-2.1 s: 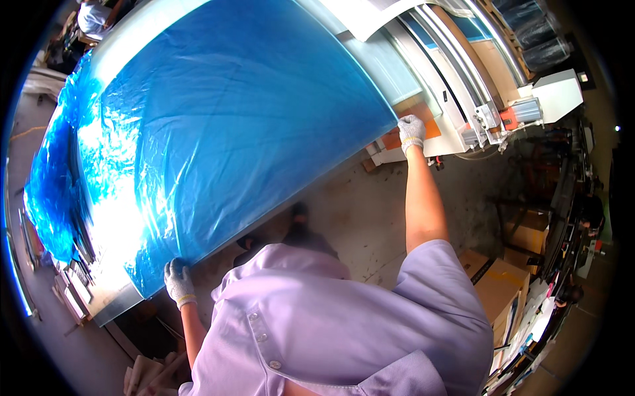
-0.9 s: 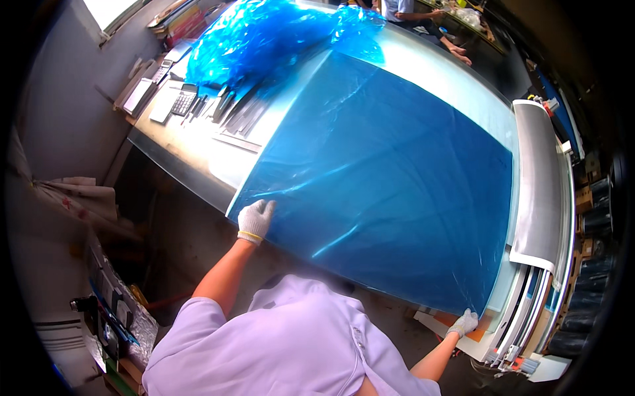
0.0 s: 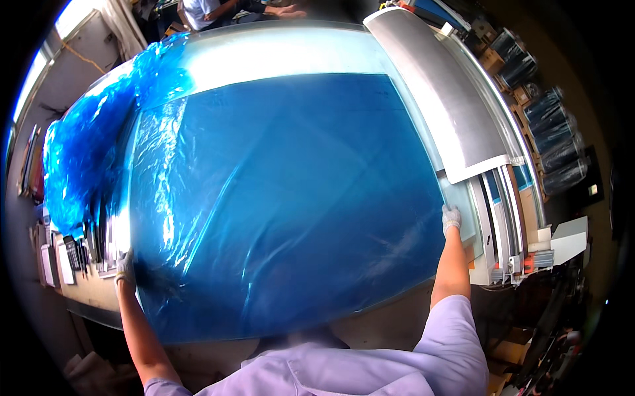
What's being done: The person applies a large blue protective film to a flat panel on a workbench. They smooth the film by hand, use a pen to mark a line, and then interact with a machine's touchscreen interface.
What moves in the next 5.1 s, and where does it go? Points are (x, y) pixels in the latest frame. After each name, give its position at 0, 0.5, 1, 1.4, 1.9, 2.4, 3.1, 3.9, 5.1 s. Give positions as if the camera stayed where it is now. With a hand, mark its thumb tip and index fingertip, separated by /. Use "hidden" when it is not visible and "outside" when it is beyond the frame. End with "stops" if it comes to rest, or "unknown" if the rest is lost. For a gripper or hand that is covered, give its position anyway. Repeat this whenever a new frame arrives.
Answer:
large panel covered in blue film: (288, 193) (288, 196) (285, 197) (289, 199) (308, 202) (443, 318) outside (529, 355) (562, 191)
left hand: (131, 248)/(131, 249) (132, 240)/(131, 242) (122, 203)/(116, 204) (122, 189)/(120, 193) (100, 168)/(100, 172) (122, 59)/(130, 60) (578, 266)/(577, 254) (585, 289)/(586, 280) (569, 143)/(565, 140)
right hand: (444, 205)/(449, 206) (443, 219)/(443, 220) (439, 181)/(441, 180) (430, 165)/(432, 165) (464, 176)/(464, 176) (530, 328)/(531, 325) outside unknown

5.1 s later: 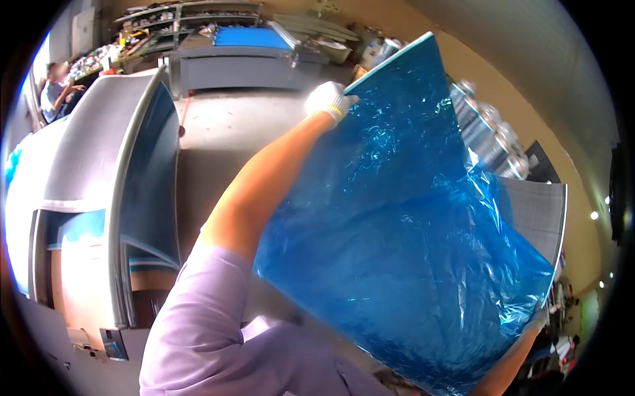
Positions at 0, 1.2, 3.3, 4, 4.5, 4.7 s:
large panel covered in blue film: (402, 243) (278, 50) (237, 39) (242, 38) stops
left hand: (356, 99)/(343, 99) (227, 16)/(221, 18) (196, 32)/(193, 33) (243, 40)/(241, 38) stops
right hand: (539, 301)/(539, 303) (349, 49)/(353, 51) (277, 43)/(279, 45) (254, 41)/(254, 40) (268, 31)/(268, 32) (270, 33)/(271, 34)

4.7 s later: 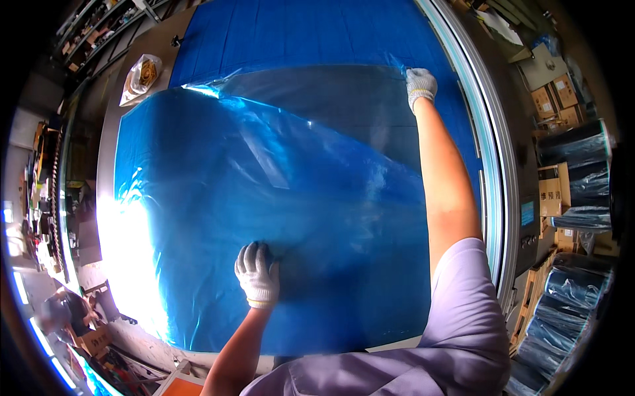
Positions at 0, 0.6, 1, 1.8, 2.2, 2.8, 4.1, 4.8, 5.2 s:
large panel covered in blue film: (273, 203) (271, 204) (272, 208) (272, 209) (271, 206) (272, 201) (289, 233) stops
left hand: (275, 263)/(262, 246) (275, 262)/(261, 245) (275, 261)/(262, 245) (276, 263)/(263, 244) (274, 264)/(262, 245) (272, 262)/(260, 244) (327, 310)/(315, 308) (508, 365)/(503, 359) (534, 269)/(528, 265)
right hand: (409, 69)/(412, 71) (378, 93)/(386, 89) (347, 142)/(351, 140) (366, 119)/(373, 101) (367, 136)/(372, 122) (361, 95)/(366, 82) outside (465, 383)/(465, 384) (481, 351)/(478, 356)

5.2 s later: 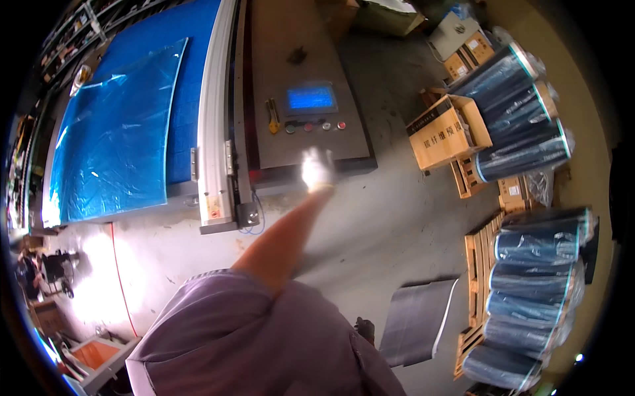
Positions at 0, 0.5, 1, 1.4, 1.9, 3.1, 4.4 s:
left hand: (328, 151)/(315, 147) (281, 128)/(274, 113) (284, 128)/(279, 111) (284, 129)/(278, 112) (283, 130)/(278, 112) (284, 127)/(279, 112) (282, 127)/(270, 109)
right hand: (358, 318)/(356, 325) (355, 145)/(356, 137) (298, 102)/(299, 94) (313, 104)/(313, 96) (306, 105)/(307, 98) (306, 103)/(306, 96) (314, 154)/(314, 146)

